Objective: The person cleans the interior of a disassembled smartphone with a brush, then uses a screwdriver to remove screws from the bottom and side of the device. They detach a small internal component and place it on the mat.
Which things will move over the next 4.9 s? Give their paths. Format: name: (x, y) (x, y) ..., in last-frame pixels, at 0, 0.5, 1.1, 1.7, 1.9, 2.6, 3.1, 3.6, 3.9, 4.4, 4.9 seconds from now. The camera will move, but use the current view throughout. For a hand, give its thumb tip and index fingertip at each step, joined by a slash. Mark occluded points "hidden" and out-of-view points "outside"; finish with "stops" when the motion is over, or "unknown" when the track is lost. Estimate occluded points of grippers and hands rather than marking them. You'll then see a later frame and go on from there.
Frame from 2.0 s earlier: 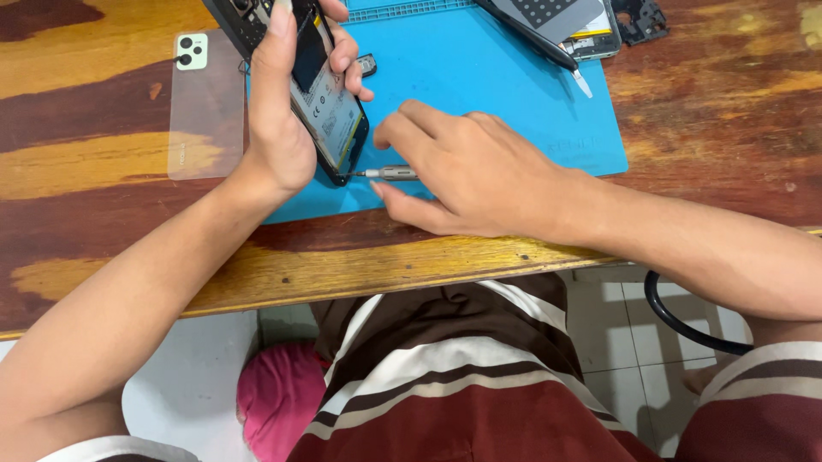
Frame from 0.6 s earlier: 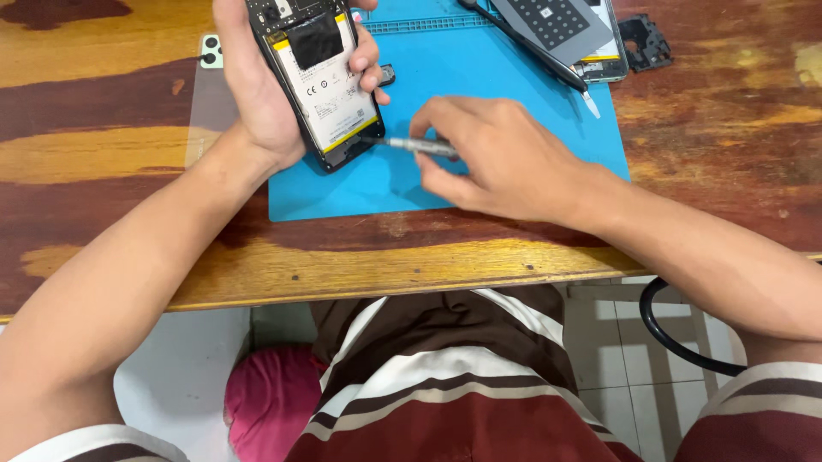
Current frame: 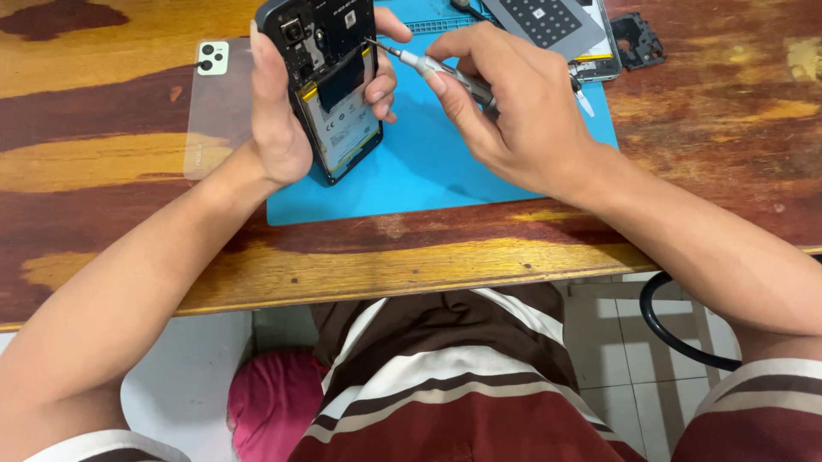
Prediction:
opened black smartphone: (329, 87) (330, 88) (340, 95) (350, 97) (350, 98) (350, 97) (351, 98) (351, 97) (346, 95) (358, 100) (370, 100)
silver precision screwdriver: (439, 72) (439, 73) (445, 89) (450, 89) (450, 89) (449, 90) (450, 88) (453, 96) (464, 72) (471, 63) (481, 63)
left hand: (242, 50)/(391, 49) (246, 54)/(391, 51) (281, 100)/(408, 43) (304, 115)/(400, 62) (308, 118)/(403, 64) (306, 115)/(403, 65) (308, 117)/(403, 65) (304, 119)/(403, 65) (295, 111)/(399, 63) (315, 130)/(407, 75) (340, 148)/(418, 56)
right hand: (440, 75)/(445, 60) (439, 73)/(444, 61) (427, 94)/(456, 93) (437, 97)/(454, 75) (438, 96)/(472, 70) (443, 100)/(464, 90) (437, 95)/(464, 88) (454, 108)/(473, 59) (459, 78)/(478, 61) (461, 60)/(473, 49) (477, 63)/(487, 54)

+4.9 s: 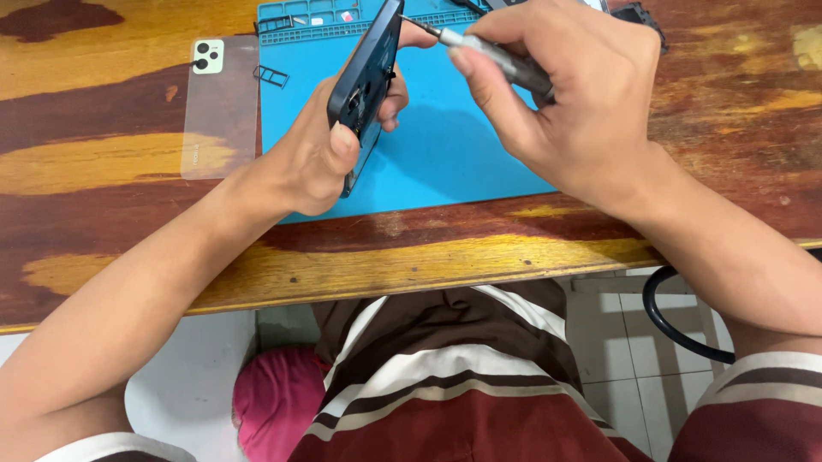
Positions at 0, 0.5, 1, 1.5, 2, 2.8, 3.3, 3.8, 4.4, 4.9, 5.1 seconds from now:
silver precision screwdriver: (483, 51) (478, 62) (480, 62) (482, 62) (480, 63) (443, 111) (446, 112) (450, 107) (478, 106) stops
left hand: (337, 143)/(417, 45) (334, 144)/(417, 54) (330, 145)/(416, 63) (331, 147)/(416, 63) (322, 144)/(415, 67) (302, 136)/(414, 72) (318, 144)/(414, 74) (334, 143)/(408, 47) (346, 143)/(408, 44) (340, 145)/(412, 49) (335, 149)/(409, 48)
right hand: (478, 51)/(488, 42) (469, 64)/(505, 38) (462, 84)/(514, 30) (473, 81)/(513, 22) (479, 73)/(507, 39) (429, 120)/(451, 91) (433, 119)/(454, 92) (462, 92)/(455, 88) (467, 107)/(501, 81) (472, 130)/(500, 74) (478, 110)/(493, 87)

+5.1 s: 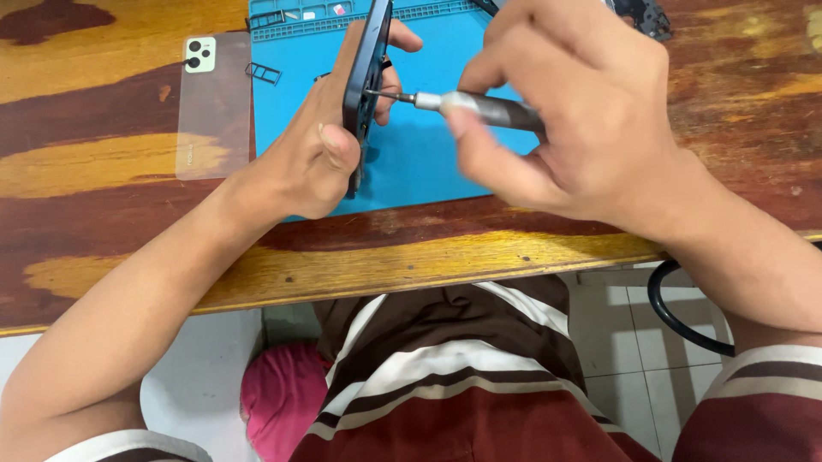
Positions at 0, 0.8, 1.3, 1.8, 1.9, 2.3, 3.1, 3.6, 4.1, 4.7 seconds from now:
opened black smartphone: (365, 90) (362, 88) (360, 91) (355, 90) (355, 90) (330, 81) (341, 89) (341, 89) (350, 86) (353, 86)
silver precision screwdriver: (467, 105) (461, 105) (458, 102) (451, 106) (453, 106) (442, 108) (418, 125) (417, 127) (425, 133) (429, 133)
left hand: (323, 149)/(402, 43) (316, 144)/(402, 48) (317, 141)/(404, 51) (310, 146)/(399, 50) (312, 140)/(401, 50) (244, 80)/(385, 40) (265, 109)/(399, 45) (269, 111)/(400, 42) (284, 118)/(397, 52) (285, 116)/(399, 50)
right hand: (472, 106)/(486, 83) (467, 107)/(485, 86) (448, 103)/(472, 89) (446, 121)/(465, 81) (446, 105)/(476, 80) (439, 110)/(459, 91) (402, 149)/(417, 111) (405, 149)/(416, 115) (402, 154)/(416, 108) (416, 138)/(431, 125)

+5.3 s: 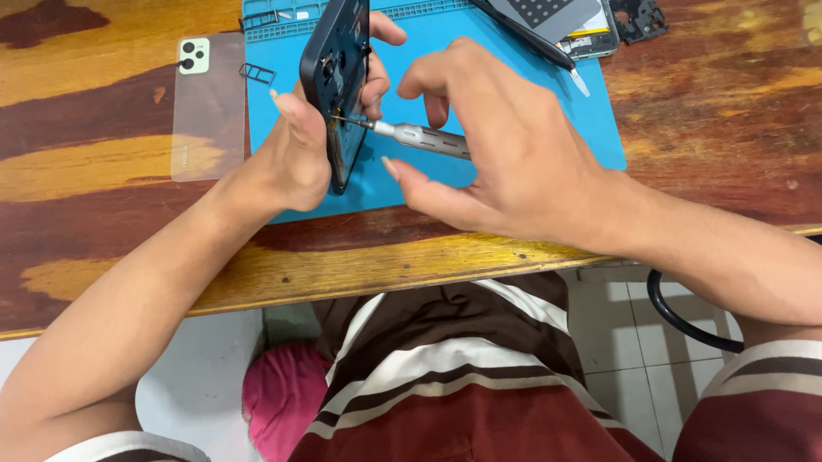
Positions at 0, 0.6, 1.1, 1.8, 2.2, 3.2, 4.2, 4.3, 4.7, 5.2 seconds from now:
opened black smartphone: (340, 90) (342, 90) (341, 90) (299, 74) (262, 68) (284, 55) (311, 63) (312, 62) (314, 62) (304, 63)
silver precision screwdriver: (417, 136) (419, 136) (419, 134) (458, 74) hidden hidden hidden hidden hidden hidden
small black speaker module: hidden hidden hidden (358, 75) (365, 79) (381, 88) (402, 131) (410, 134) (411, 136) (431, 140)
left hand: (271, 112)/(391, 47) (271, 114)/(391, 51) (271, 114)/(391, 46) (173, 32)/(343, 24) outside/(327, 20) (287, 33)/outside (316, 62)/outside (319, 60)/outside (318, 62)/outside (307, 51)/outside
right hand: (400, 163)/(416, 99) (397, 148)/(422, 104) (412, 152)/(438, 100) (449, 83)/(470, 61) (407, 119)/(408, 75) (403, 99)/(391, 73) (423, 129)/(419, 117) (432, 129)/(425, 122) (434, 119)/(435, 113) (469, 92)/(483, 82)

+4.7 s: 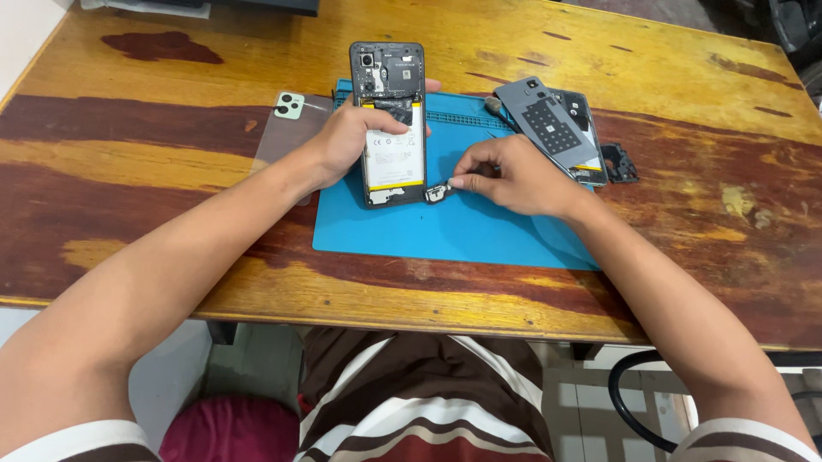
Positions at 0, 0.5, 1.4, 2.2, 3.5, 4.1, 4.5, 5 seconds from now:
opened black smartphone: (390, 126) (385, 124) (374, 111) (380, 113) (385, 114) stops
silver precision screwdriver: hidden hidden (453, 164) (449, 178) stops
small black speaker module: (446, 190) (466, 192) stops
left hand: (398, 126)/(432, 87) (393, 117)/(425, 90) (385, 72)/(413, 89) (389, 73)/(420, 94) (398, 81)/(426, 96) stops
right hand: (458, 185)/(458, 182) (488, 172)/(497, 169) (460, 174)/(466, 158) (439, 184)/(450, 179) (441, 195)/(452, 167) stops

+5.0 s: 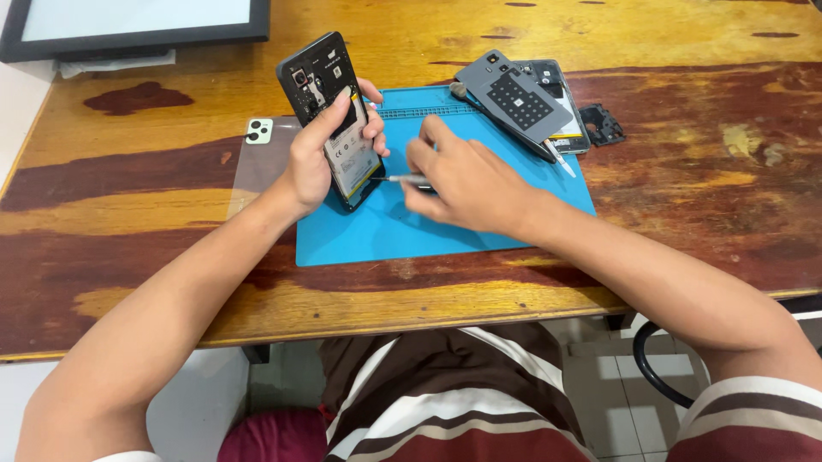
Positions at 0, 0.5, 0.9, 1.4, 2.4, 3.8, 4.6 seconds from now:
silver precision screwdriver: (414, 180) (409, 186) (419, 162) (446, 172) (429, 149) (439, 154) (456, 143)
small black speaker module: (426, 187) (426, 187) (426, 187) (438, 194) (407, 179) (437, 180) (437, 180)
left hand: (340, 90)/(376, 99) (340, 90)/(377, 101) (344, 90)/(379, 102) (313, 68)/(361, 87) (318, 74)/(389, 87) (335, 82)/(381, 89) (281, 33)/(384, 99)
right hand: (405, 191)/(417, 166) (418, 198)/(415, 162) (422, 177)/(436, 164) (447, 200)/(445, 176) (415, 167)/(425, 166) (446, 166)/(452, 149) (512, 144)/(519, 125)

